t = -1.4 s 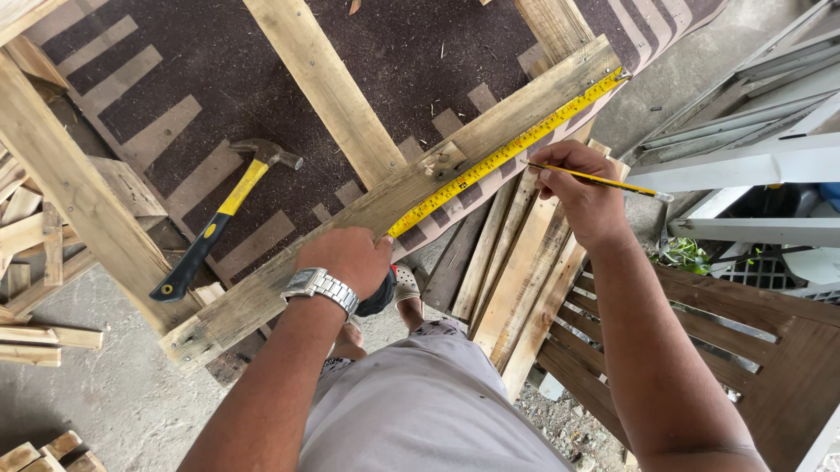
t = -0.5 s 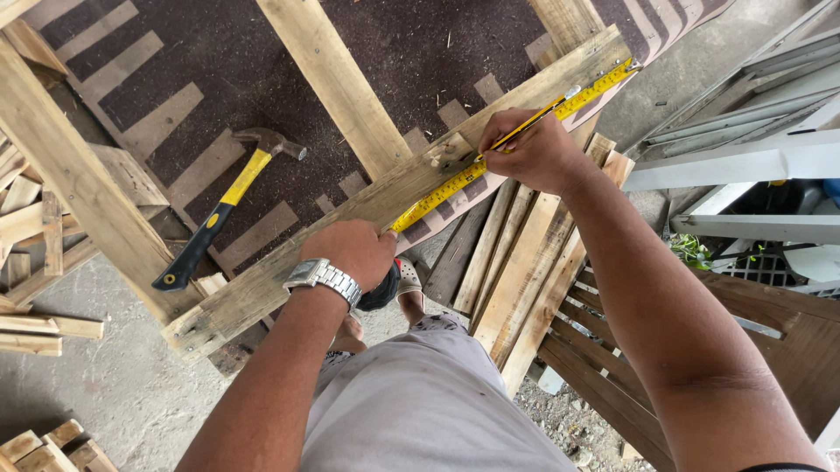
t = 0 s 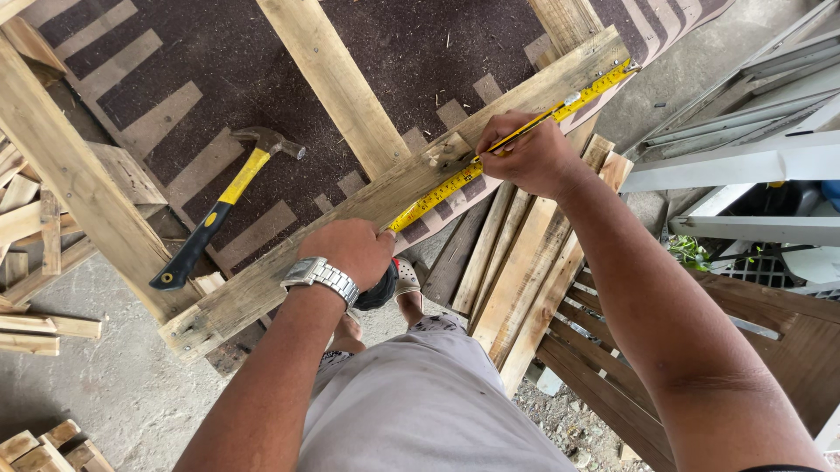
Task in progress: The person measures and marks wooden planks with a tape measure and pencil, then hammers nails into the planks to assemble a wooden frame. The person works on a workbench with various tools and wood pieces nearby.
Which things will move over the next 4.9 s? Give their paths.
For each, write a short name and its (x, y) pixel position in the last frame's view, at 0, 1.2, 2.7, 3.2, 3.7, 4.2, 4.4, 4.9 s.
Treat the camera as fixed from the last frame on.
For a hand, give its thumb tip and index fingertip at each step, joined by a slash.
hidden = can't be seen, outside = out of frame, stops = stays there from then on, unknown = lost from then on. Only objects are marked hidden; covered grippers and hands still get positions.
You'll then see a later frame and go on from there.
black and red tape measure with yellow blade: (377, 286) (342, 396) outside outside outside outside outside outside
yellow and black pencil: (526, 127) (593, 220) outside outside (194, 468) (209, 463) (211, 470) (385, 420)
left hand: (389, 236)/(374, 253) (353, 348)/(354, 343) outside outside outside outside outside outside
right hand: (485, 161)/(485, 157) (560, 181)/(556, 165) (158, 469)/(146, 460) (138, 471)/(133, 461) (170, 449)/(162, 439) (181, 443)/(172, 434) (180, 441)/(175, 432) (341, 381)/(340, 378)

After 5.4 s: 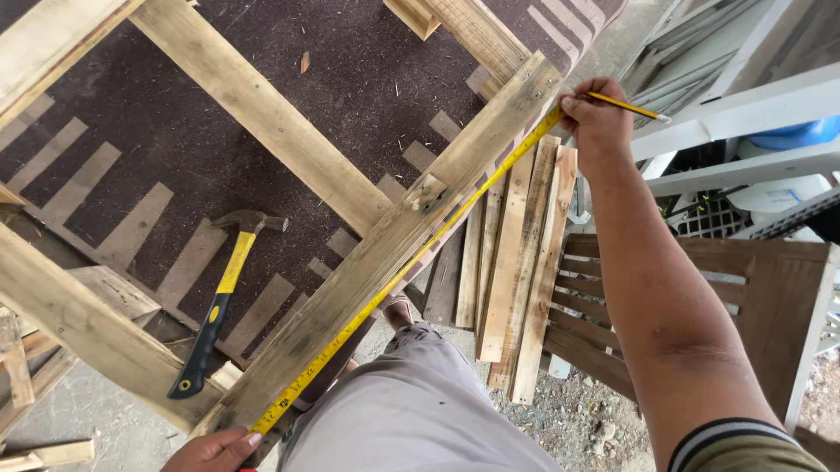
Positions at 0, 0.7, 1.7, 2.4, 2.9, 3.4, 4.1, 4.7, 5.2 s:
black and red tape measure with yellow blade: outside (281, 469) (277, 465) outside outside outside outside outside outside
yellow and black pencil: (626, 106) (610, 84) (602, 93) (600, 99) (618, 103) (369, 345) (354, 370) (350, 377) (358, 370)
left hand: (264, 431)/(263, 451) (300, 422)/(296, 437) (290, 411)/(282, 436) (288, 414)/(279, 443) (285, 442)/(273, 463) outside outside outside outside
right hand: (567, 97)/(580, 83) (555, 85)/(565, 69) (552, 91)/(560, 81) (550, 93)/(557, 84) (550, 107)/(559, 91) (320, 347)/(321, 335) (317, 368)/(311, 357) (312, 373)/(305, 363) (323, 364)/(317, 355)

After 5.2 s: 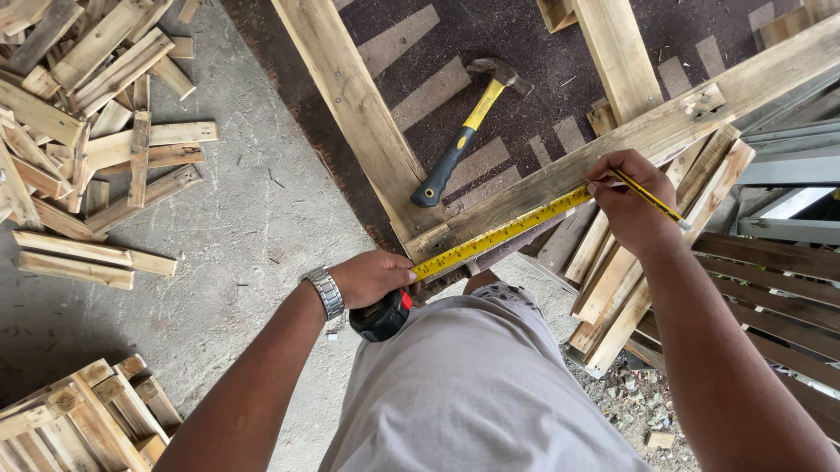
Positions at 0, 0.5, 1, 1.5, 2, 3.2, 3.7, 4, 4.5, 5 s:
black and red tape measure with yellow blade: (381, 316) (394, 321) (398, 324) (398, 327) (402, 327) (390, 323) (447, 312) (473, 298) (480, 286) (545, 263)
yellow and black pencil: (647, 197) (664, 200) (751, 206) (720, 209) (710, 198) (733, 207) (751, 193) (762, 185) (781, 172) (742, 168)
left hand: (413, 278)/(411, 292) (422, 279)/(412, 293) (427, 279)/(418, 297) (424, 282)/(416, 300) (427, 280)/(416, 302) (402, 280)/(405, 300) (447, 262)/(449, 280) (474, 247)/(476, 267) (479, 237)/(478, 258) (562, 219)/(543, 232)
right hand: (593, 186)/(595, 173) (603, 187)/(605, 170) (699, 180)/(697, 170) (667, 196)/(663, 178) (659, 189)/(660, 184) (697, 208)/(684, 198) outside unknown

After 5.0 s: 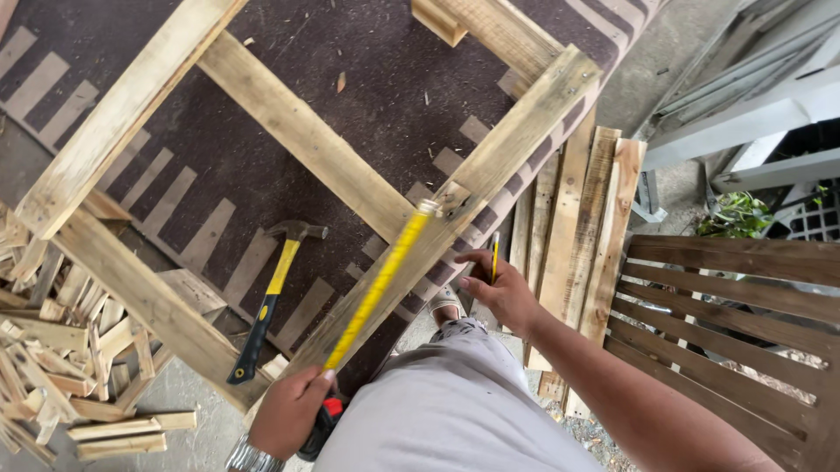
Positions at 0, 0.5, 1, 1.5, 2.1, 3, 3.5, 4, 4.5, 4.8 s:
black and red tape measure with yellow blade: (322, 425) (358, 404) (391, 404) (395, 393) (393, 390) (391, 389) (388, 384) stops
yellow and black pencil: (495, 257) (544, 202) (563, 151) (559, 147) (559, 147) (559, 156) (477, 232) (458, 247) (475, 245) (466, 279)
left hand: (328, 375)/(328, 384) (376, 354)/(369, 371) (394, 355)/(386, 370) (395, 346)/(400, 366) stops
right hand: (461, 286)/(458, 266) (501, 212)/(503, 225) (520, 166)/(518, 171) (520, 167)/(520, 176) (519, 165)/(521, 175) (522, 180)/(513, 188) (449, 261)/(442, 248) (441, 262)/(435, 244) (451, 261)/(441, 249) (443, 298)/(440, 252)

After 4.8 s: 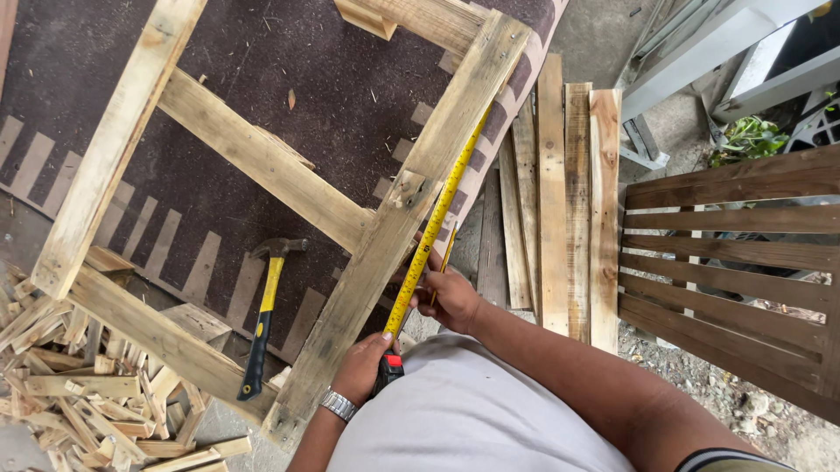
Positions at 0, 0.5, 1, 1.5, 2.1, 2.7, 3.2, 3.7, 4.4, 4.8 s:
black and red tape measure with yellow blade: (387, 372) (387, 373) (388, 370) (389, 368) (386, 375) (380, 389) (377, 388) (377, 387) stops
yellow and black pencil: (445, 261) (439, 243) (441, 231) (441, 231) (461, 229) (465, 230) (451, 242) (441, 242) stops
right hand: (424, 283)/(416, 240) (417, 256)/(415, 243) (419, 251)/(419, 230) (419, 252)/(423, 228) (444, 251)/(430, 237) (433, 246)/(432, 250) (427, 262)/(417, 247) (419, 265)/(407, 250) stops

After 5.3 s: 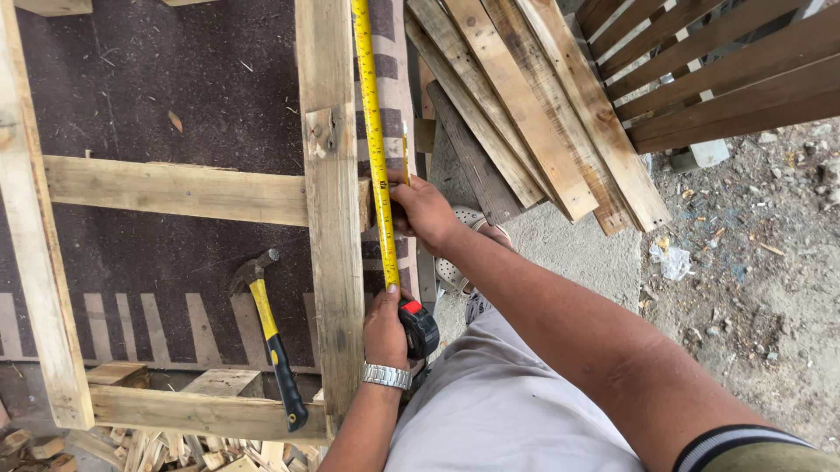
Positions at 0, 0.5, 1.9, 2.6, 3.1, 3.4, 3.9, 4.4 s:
black and red tape measure with yellow blade: (417, 328) (419, 330) (390, 338) (390, 332) (392, 333) (391, 333) (392, 333) (417, 339)
yellow and black pencil: (406, 156) (413, 151) (373, 100) (373, 72) (350, 73) (350, 76) (352, 74) (358, 28)
left hand: (389, 288)/(408, 301) (393, 290)/(411, 302) (363, 315)/(387, 279) (364, 309)/(391, 275) (365, 308)/(392, 276) (365, 308)/(393, 274) (365, 309)/(391, 277) (391, 309)/(409, 288)
right hand: (392, 191)/(372, 178) (384, 186)/(380, 183) (374, 144)/(375, 154) (355, 114)/(351, 114) (356, 119)/(352, 121) (356, 119)/(354, 120) (352, 120)/(353, 119) (355, 64)/(348, 82)

